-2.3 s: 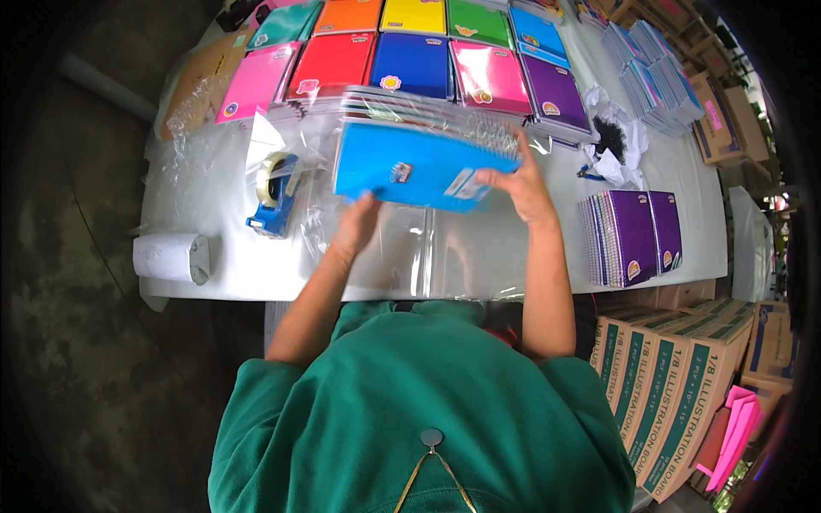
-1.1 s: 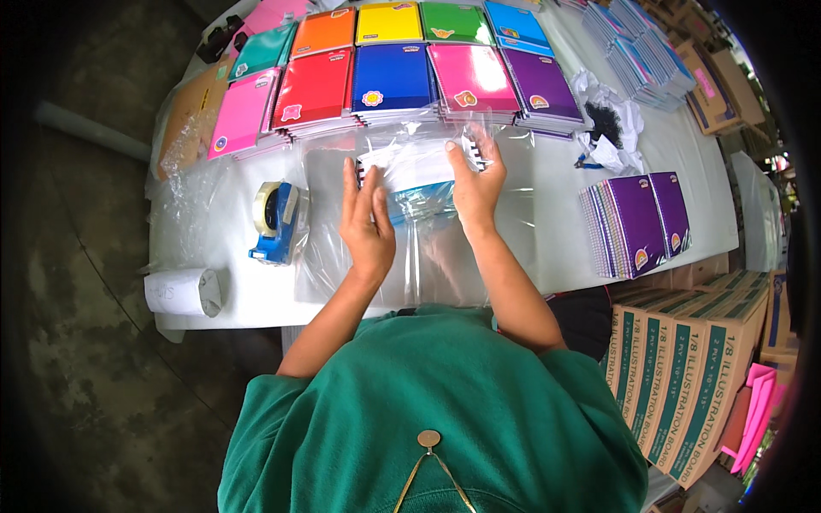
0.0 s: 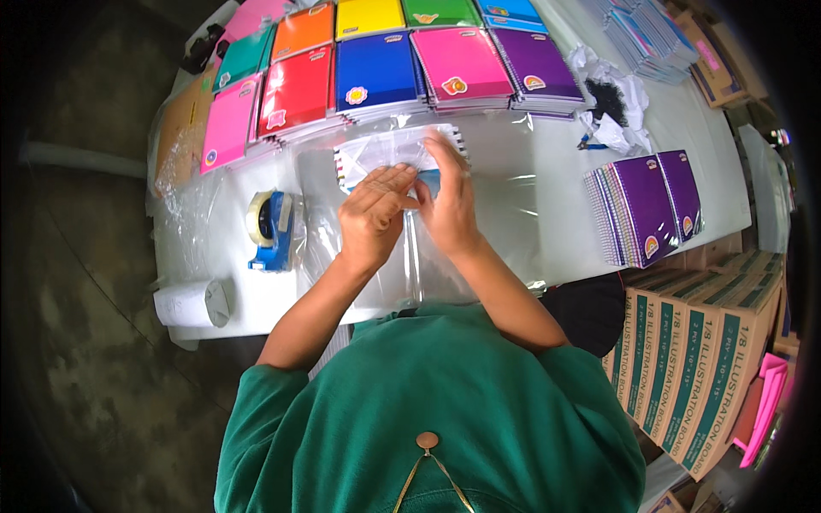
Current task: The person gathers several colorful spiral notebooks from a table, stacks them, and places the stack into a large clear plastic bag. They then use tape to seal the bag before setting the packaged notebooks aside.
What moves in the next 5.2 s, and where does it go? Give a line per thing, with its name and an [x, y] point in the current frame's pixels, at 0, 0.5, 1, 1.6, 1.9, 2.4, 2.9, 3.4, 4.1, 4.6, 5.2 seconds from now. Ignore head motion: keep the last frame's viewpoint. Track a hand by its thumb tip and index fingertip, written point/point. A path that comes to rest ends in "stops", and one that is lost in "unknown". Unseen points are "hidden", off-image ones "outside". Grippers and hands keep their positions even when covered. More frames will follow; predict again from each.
plastic-wrapped notebook bundle with purple front: [400, 164] [410, 169] [414, 170] [397, 202] [430, 257] [697, 174] [685, 182] [690, 193] stops
blue tape dispenser: [269, 231] [269, 231] [269, 231] [269, 231] [269, 231] [269, 231] [269, 231] [269, 231] [269, 231] [273, 229] [241, 231]
clear plastic wrapping sheet: hidden hidden hidden hidden hidden hidden hidden [437, 210] [421, 218] stops
left hand: [408, 187]/[415, 189] [258, 249]/[265, 254] [217, 252]/[224, 254] [373, 225]/[382, 245] [412, 244]/[398, 237] [692, 144]/[693, 144] [688, 173]/[679, 174] [450, 197]/[413, 157] [391, 269]/[354, 244] [279, 246]/[245, 247] [252, 245]/[221, 253]
right hand: [418, 168]/[418, 156] [418, 188]/[421, 192] [419, 190]/[425, 198] [426, 236]/[404, 201] [495, 229]/[495, 206] [481, 243]/[481, 218] [479, 244]/[479, 216] [484, 252]/[484, 221] [496, 270]/[514, 234] [530, 249]/[560, 229] [520, 231]/[544, 215]

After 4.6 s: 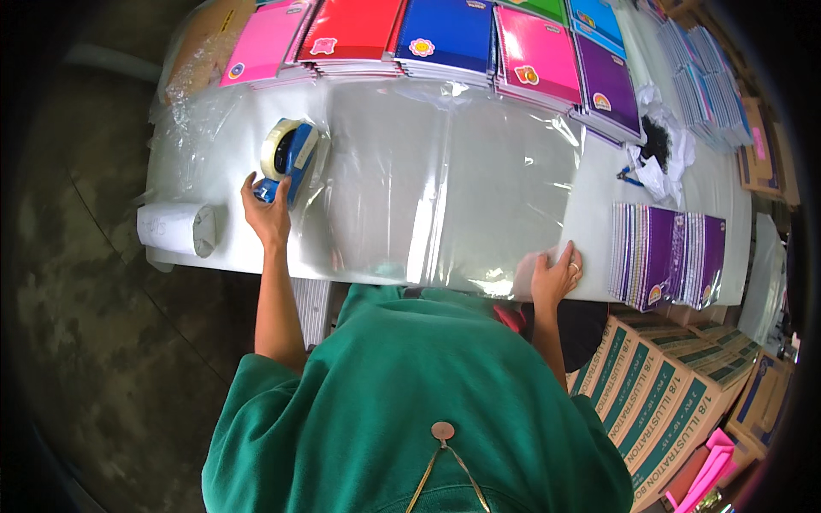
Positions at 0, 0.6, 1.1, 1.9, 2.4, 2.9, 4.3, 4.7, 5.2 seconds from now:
blue tape dispenser: [286, 162] [250, 156] stops
clear plastic wrapping sheet: [443, 190] [443, 188] [439, 189] [400, 188] [429, 184] [443, 186] [440, 100] stops
purple spiral notebook: [607, 87] [607, 87] [607, 87] [607, 87] [607, 87] [607, 87] [471, 166] [481, 195] [481, 195]
dark blue spiral notebook: [445, 33] [445, 33] [445, 33] [445, 33] [445, 33] [445, 33] [403, 110] [430, 170] [430, 170]
hot pink spiral notebook: [536, 56] [536, 56] [536, 56] [536, 56] [536, 56] [536, 56] [536, 56] [543, 53] [458, 161]
red spiral notebook: [351, 29] [351, 29] [351, 29] [351, 29] [351, 29] [351, 29] [351, 29] [351, 29] [306, 72]
left hand: [288, 181]/[250, 174] [259, 174]/[223, 176] [313, 172]/[305, 173] [332, 187]/[287, 180] [336, 180]/[307, 173] [325, 186]/[290, 180] [400, 199]/[413, 178] [379, 68]/[380, 28] [324, 141]/[332, 119]
right hand: [542, 253]/[575, 244] [537, 232]/[564, 224] [551, 220]/[550, 217] [467, 215]/[465, 212] [547, 201]/[551, 198] [559, 213]/[563, 207] [508, 185]/[510, 166] [515, 64]/[539, 47] [498, 132]/[482, 116]

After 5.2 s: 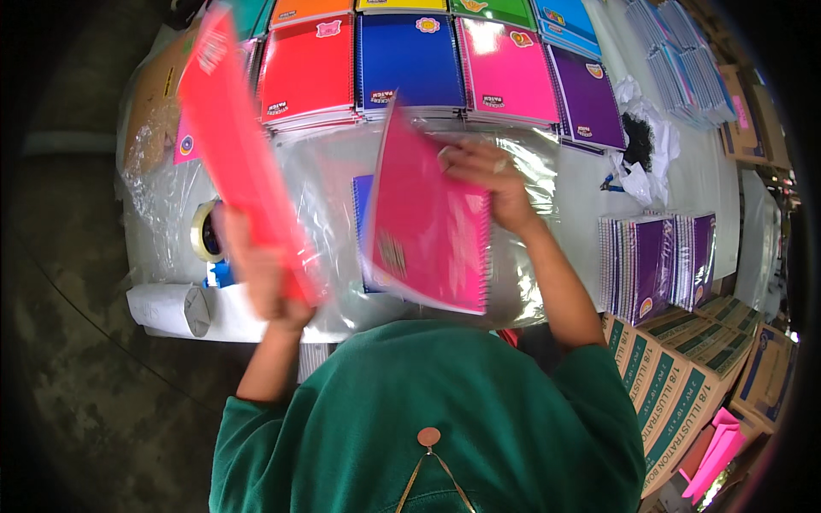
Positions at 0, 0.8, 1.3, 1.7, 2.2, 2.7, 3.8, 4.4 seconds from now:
hot pink spiral notebook: [430, 218] [459, 253] [459, 253] [459, 253] [459, 253] [459, 253] hidden hidden
red spiral notebook: [250, 160] [398, 211] [398, 211] [398, 211] [398, 211] [398, 211] hidden hidden
light pink spiral notebook: [189, 139] [232, 89] [402, 253] [402, 253] [402, 253] [402, 253] hidden hidden
teal spiral notebook: [253, 18] [253, 18] [253, 18] outside outside [348, 26] [378, 234] [388, 237]
orange spiral notebook: [312, 10] [312, 10] [312, 10] [312, 10] outside [490, 54] [419, 253] [407, 219]
yellow spiral notebook: [403, 5] [403, 5] [403, 5] outside outside [641, 138] [504, 224] [444, 231]
left hand: [287, 253]/[288, 236] [196, 165]/[189, 145] [291, 75]/[307, 41] outside/[202, 5] outside [253, 17]/[244, 17] [372, 251]/[350, 251] [399, 278]/[388, 276]
right hand: [468, 180]/[448, 168] [525, 207]/[536, 178] [477, 9]/outside [392, 6]/outside outside [611, 57]/[582, 29] [541, 218]/[521, 202] [527, 187]/[538, 174]

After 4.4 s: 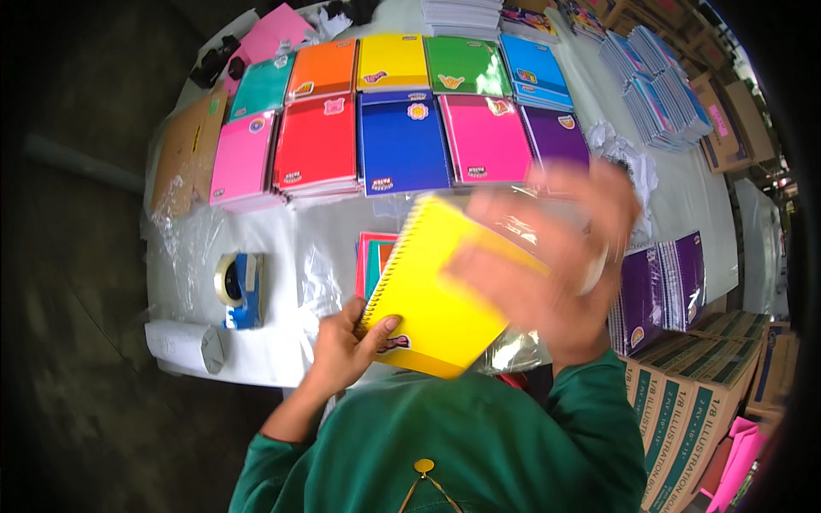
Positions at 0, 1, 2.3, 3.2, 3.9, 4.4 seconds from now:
yellow spiral notebook: [443, 289] [371, 345] [371, 345] hidden hidden hidden
light blue spiral notebook: [535, 72] [535, 72] [415, 282] hidden hidden [415, 305]
stack of assorted spiral notebooks: hidden hidden hidden [406, 329] [428, 356] [415, 295]
left hand: [395, 319]/[386, 320] [384, 304]/[353, 256] [380, 296]/[370, 296] [378, 375]/[343, 290] [401, 397]/[376, 323] [401, 341]/[382, 314]
right hand: [469, 232]/[469, 220] [493, 122]/[478, 108] [532, 236]/[522, 201] [451, 375]/[469, 294] [463, 399]/[477, 310] [434, 337]/[449, 310]

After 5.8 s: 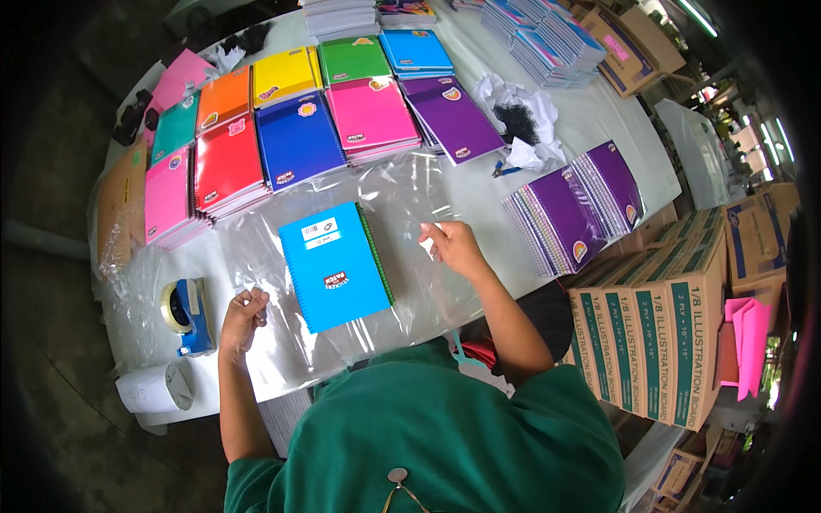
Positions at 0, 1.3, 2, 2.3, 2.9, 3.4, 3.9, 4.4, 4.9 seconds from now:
clear plastic wrapping sheet: [349, 267] [336, 269] [320, 283] [317, 287] [304, 302] [307, 303] [323, 293] [300, 302] [301, 279]
stack of assorted spiral notebooks: [337, 267] [343, 287] [344, 285] [346, 282] [347, 279] [349, 280] [340, 283] [326, 270] [329, 258]
left hand: [263, 292]/[262, 306] [243, 221]/[239, 210] [382, 347]/[348, 313] [380, 339]/[375, 332] [186, 332]/[197, 333] [158, 347]/[164, 345] [297, 277]/[272, 278] [290, 288]/[269, 251] [334, 291]/[315, 269]
right hand: [421, 229]/[421, 240] [333, 297]/[352, 300] [339, 294]/[349, 301] [349, 300]/[353, 303] [335, 298]/[316, 255] [343, 299]/[318, 249] [325, 291]/[328, 218] [341, 302]/[362, 226] [346, 238]/[371, 200]

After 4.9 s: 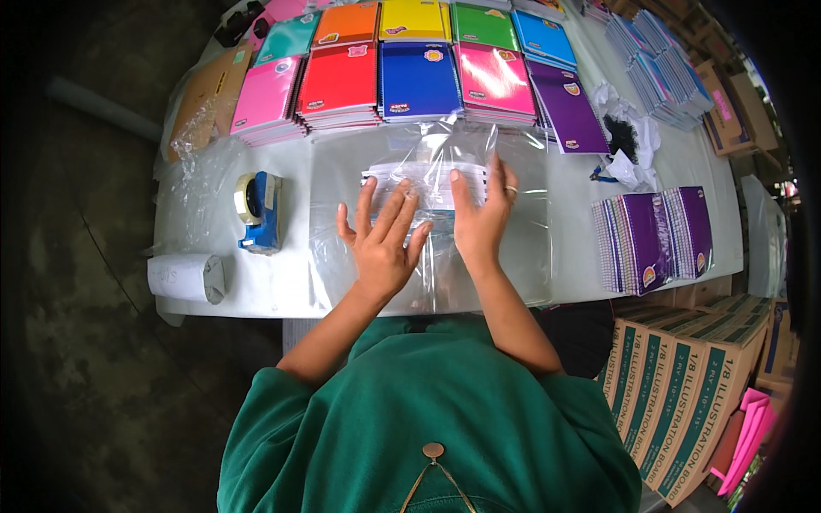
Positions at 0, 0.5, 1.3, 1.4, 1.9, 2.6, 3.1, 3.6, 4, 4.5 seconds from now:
clear plastic wrapping sheet: [426, 182] [426, 174] [431, 174] [425, 179] [418, 190] [423, 187] [409, 194] [381, 176] [388, 189] [401, 183]
stack of assorted spiral notebooks: [426, 192] [424, 189] [431, 176] [425, 180] [419, 189] [425, 187] [409, 194] [381, 178] [387, 192] [400, 188]
left hand: [424, 224]/[414, 196] [442, 240]/[415, 177] [419, 200]/[426, 197] [411, 221]/[409, 237] [239, 235]/[248, 239] [258, 201]/[276, 203] [415, 234]/[408, 262] [373, 215]/[364, 183] [258, 112]/[261, 137] [255, 147]/[248, 138]
right hand: [453, 177]/[487, 150] [425, 232]/[433, 193] [439, 200]/[444, 184] [435, 206]/[428, 203] [437, 207]/[438, 214] [443, 207]/[447, 216] [438, 222]/[419, 176] [457, 220]/[479, 156] [502, 116]/[448, 63] [408, 231]/[471, 147]

